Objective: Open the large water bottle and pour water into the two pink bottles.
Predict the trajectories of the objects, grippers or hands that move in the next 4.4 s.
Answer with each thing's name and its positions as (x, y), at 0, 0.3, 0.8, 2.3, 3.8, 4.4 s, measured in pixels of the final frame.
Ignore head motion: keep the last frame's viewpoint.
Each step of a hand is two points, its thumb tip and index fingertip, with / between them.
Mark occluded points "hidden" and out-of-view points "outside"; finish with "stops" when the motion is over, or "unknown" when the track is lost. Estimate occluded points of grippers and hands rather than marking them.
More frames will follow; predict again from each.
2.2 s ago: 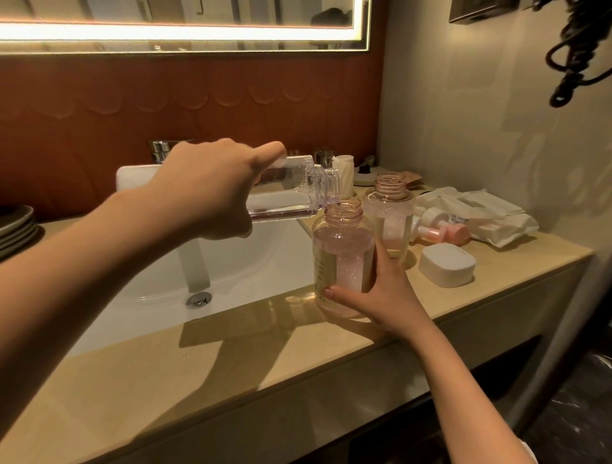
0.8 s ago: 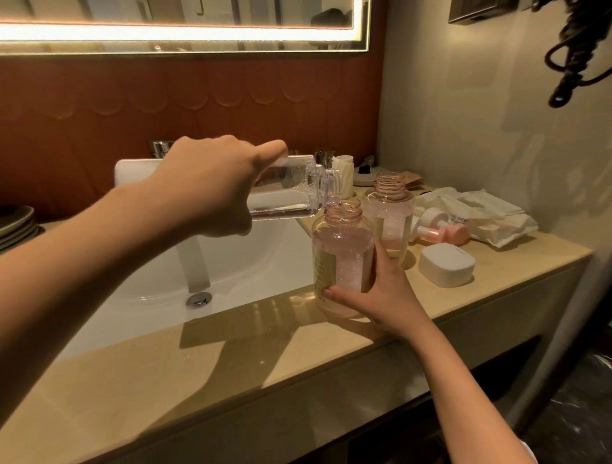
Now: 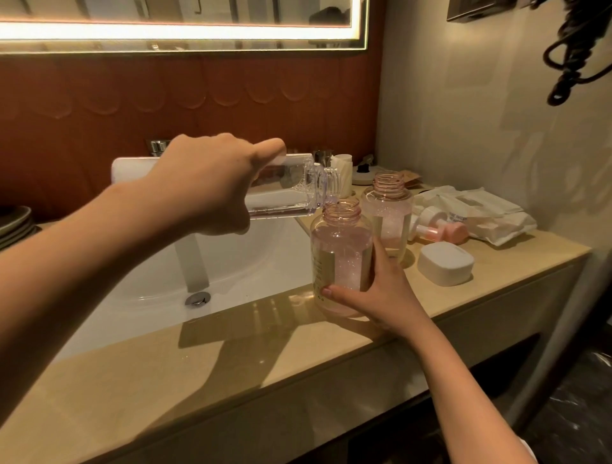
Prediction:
left hand: (249, 199)/(283, 135) (247, 200)/(283, 135) (249, 200)/(285, 134) (256, 198)/(309, 120) (255, 189)/(307, 124) (254, 186)/(305, 126)

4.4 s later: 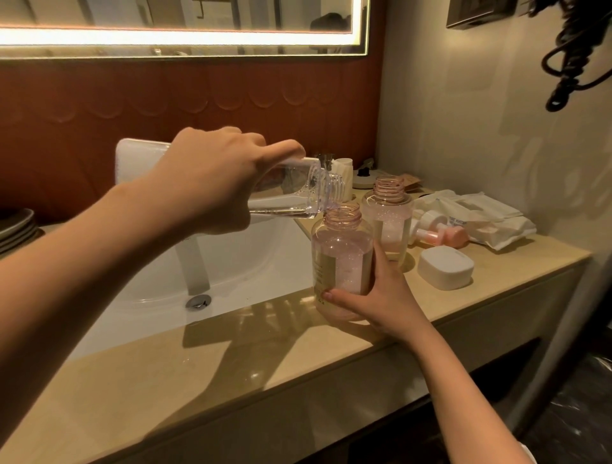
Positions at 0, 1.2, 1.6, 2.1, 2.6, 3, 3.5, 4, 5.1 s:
large clear water bottle: (229, 180) (229, 174) (229, 171) (230, 162) (240, 141) (267, 112) (317, 84) (241, 160) (199, 273)
white square bottle cap: (445, 267) (445, 267) (445, 267) (445, 267) (445, 267) (445, 267) (445, 267) (445, 267) (414, 216)
translucent pink bottle: (342, 263) (343, 264) (342, 264) (343, 265) (342, 265) (341, 264) (342, 262) (343, 263) (332, 275)
left hand: (256, 191)/(306, 131) (251, 192)/(305, 134) (252, 187)/(307, 133) (254, 173)/(315, 128) (279, 158)/(339, 124) (295, 153)/(355, 128) (283, 147)/(359, 131) (275, 178)/(327, 127) (253, 281)/(182, 208)
right hand: (320, 295)/(351, 227) (319, 295)/(351, 228) (321, 295)/(353, 226) (321, 294)/(352, 225) (320, 295)/(349, 229) (319, 294)/(348, 227) (319, 293)/(348, 230) (320, 295)/(350, 229) (387, 213)/(415, 175)

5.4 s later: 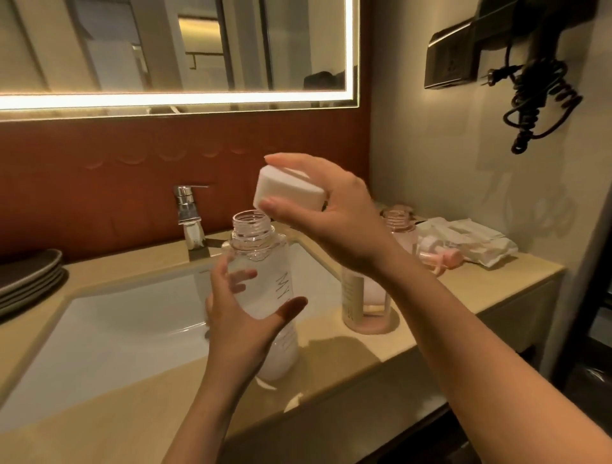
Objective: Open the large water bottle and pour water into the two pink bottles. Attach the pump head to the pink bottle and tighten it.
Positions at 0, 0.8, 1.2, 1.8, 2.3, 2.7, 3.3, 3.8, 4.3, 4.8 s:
large clear water bottle: (266, 297) (259, 300) (260, 292) (261, 290) (259, 291) (262, 291) (260, 289) (262, 300) (308, 217) (362, 177)
white square bottle cap: (289, 191) (245, 222) (227, 227) (249, 224) (233, 226) (221, 223) (237, 224) (250, 227) (316, 142) (367, 125)
left hand: (316, 295)/(239, 242) (213, 275)/(199, 257) (314, 297)/(215, 258) (312, 302)/(235, 261) (309, 305)/(244, 270) (312, 298)/(250, 273) (310, 297)/(249, 271) (311, 304)/(250, 270) (319, 277)/(267, 243) (322, 267)/(321, 254)
right hand: (259, 199)/(269, 154) (224, 233)/(215, 188) (217, 207)/(213, 194) (232, 152)/(264, 180) (209, 250)/(203, 215) (188, 225)/(252, 222) (211, 240)/(216, 208) (216, 264)/(251, 177) (282, 197)/(318, 126) (345, 159)/(369, 130)

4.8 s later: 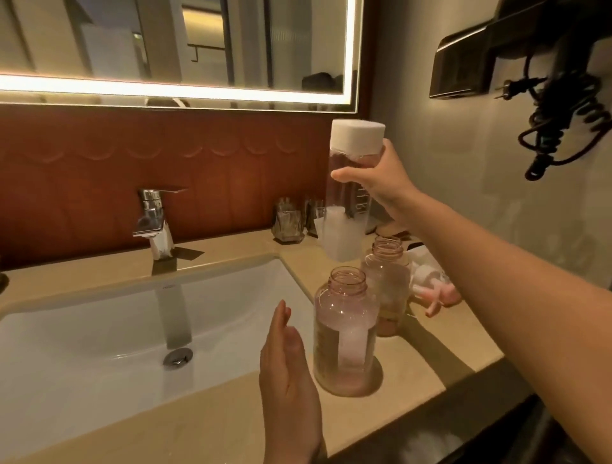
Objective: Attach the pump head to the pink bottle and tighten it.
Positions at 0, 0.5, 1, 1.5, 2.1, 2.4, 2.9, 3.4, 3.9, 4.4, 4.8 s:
large clear water bottle: (348, 199) (337, 232) stops
white square bottle cap: (357, 137) (344, 187) stops
translucent pink bottle: (345, 333) (345, 333) (344, 329) (345, 329) (347, 323) (347, 321) (345, 321) (346, 319) (349, 317) (351, 323) (350, 333)
pink and white pump head: (427, 295) (427, 295) (427, 295) (427, 295) (418, 297) (445, 290) (501, 194) (389, 169) (350, 242) (349, 267) (345, 278)
left hand: (284, 318)/(290, 293) (325, 340)/(314, 295) (329, 336)/(322, 301) (359, 344)/(318, 295) (372, 365)/(324, 296) (369, 363)/(325, 295) (368, 364)/(326, 298) (368, 363)/(324, 296) (370, 361)/(322, 295) (375, 363)/(324, 296) (388, 377)/(332, 309)
right hand: (331, 174)/(362, 141) (330, 218)/(351, 169) (330, 216)/(349, 183) (409, 237)/(409, 234) (414, 307)/(420, 287) (448, 285)/(455, 269) (532, 136)/(520, 124) (397, 105)/(388, 102) (340, 215)/(344, 188) (337, 260)/(341, 219) (327, 259)/(338, 240)

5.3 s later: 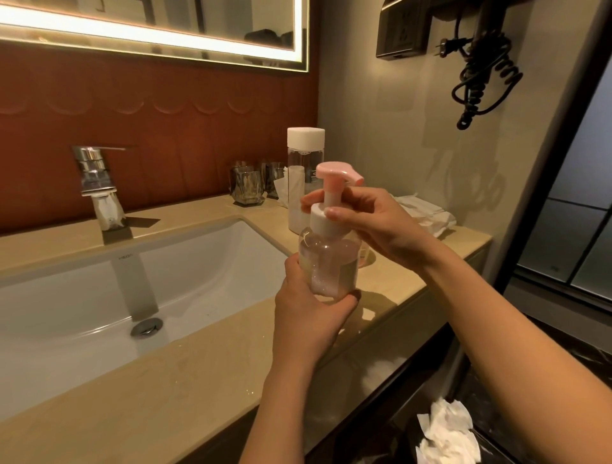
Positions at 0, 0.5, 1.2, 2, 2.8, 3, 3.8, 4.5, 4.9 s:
right hand: (322, 213)/(308, 199) (326, 206)/(310, 193) (335, 212)/(326, 182) (314, 208)/(313, 191) (307, 217)/(323, 186) (298, 217)/(325, 183) (299, 213)/(307, 199) (314, 200)/(308, 201) (311, 220)/(319, 194)

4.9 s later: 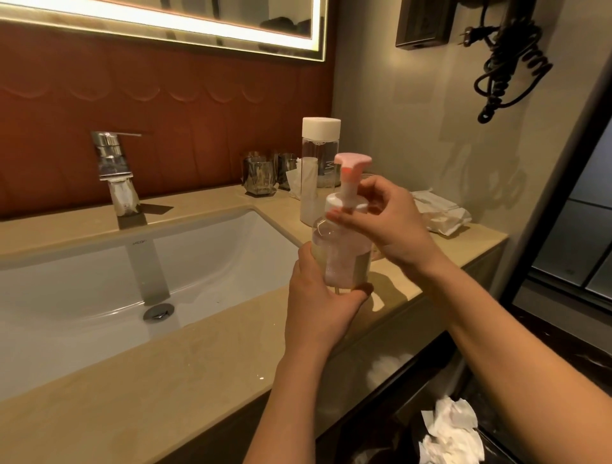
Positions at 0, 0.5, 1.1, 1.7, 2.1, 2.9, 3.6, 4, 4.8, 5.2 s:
translucent pink bottle: (341, 255) (341, 255) (341, 256) (339, 256) (340, 259) (361, 261) (352, 230) (356, 206) (376, 195) (376, 195)
translucent pink bottle: (379, 240) (379, 240) (379, 240) (379, 240) (379, 240) (375, 218) (398, 231) (403, 227) (364, 237) (366, 236)
pink and white pump head: (348, 192) (346, 192) (345, 193) (345, 194) (345, 195) (366, 190) (356, 177) (364, 163) (369, 162) (369, 162)
left hand: (375, 285)/(331, 243) (376, 285)/(330, 240) (376, 284)/(329, 240) (374, 284)/(330, 240) (377, 285)/(327, 241) (400, 297)/(308, 240) (364, 230)/(306, 220) (361, 200)/(324, 200) (410, 262)/(322, 210) (412, 268)/(323, 208)
right hand: (328, 210)/(335, 184) (335, 210)/(334, 186) (339, 204)/(332, 182) (332, 215)/(336, 180) (367, 201)/(371, 180) (348, 225)/(385, 190) (369, 244)/(406, 200) (371, 242)/(409, 199) (330, 261)/(367, 211) (342, 250)/(369, 201)

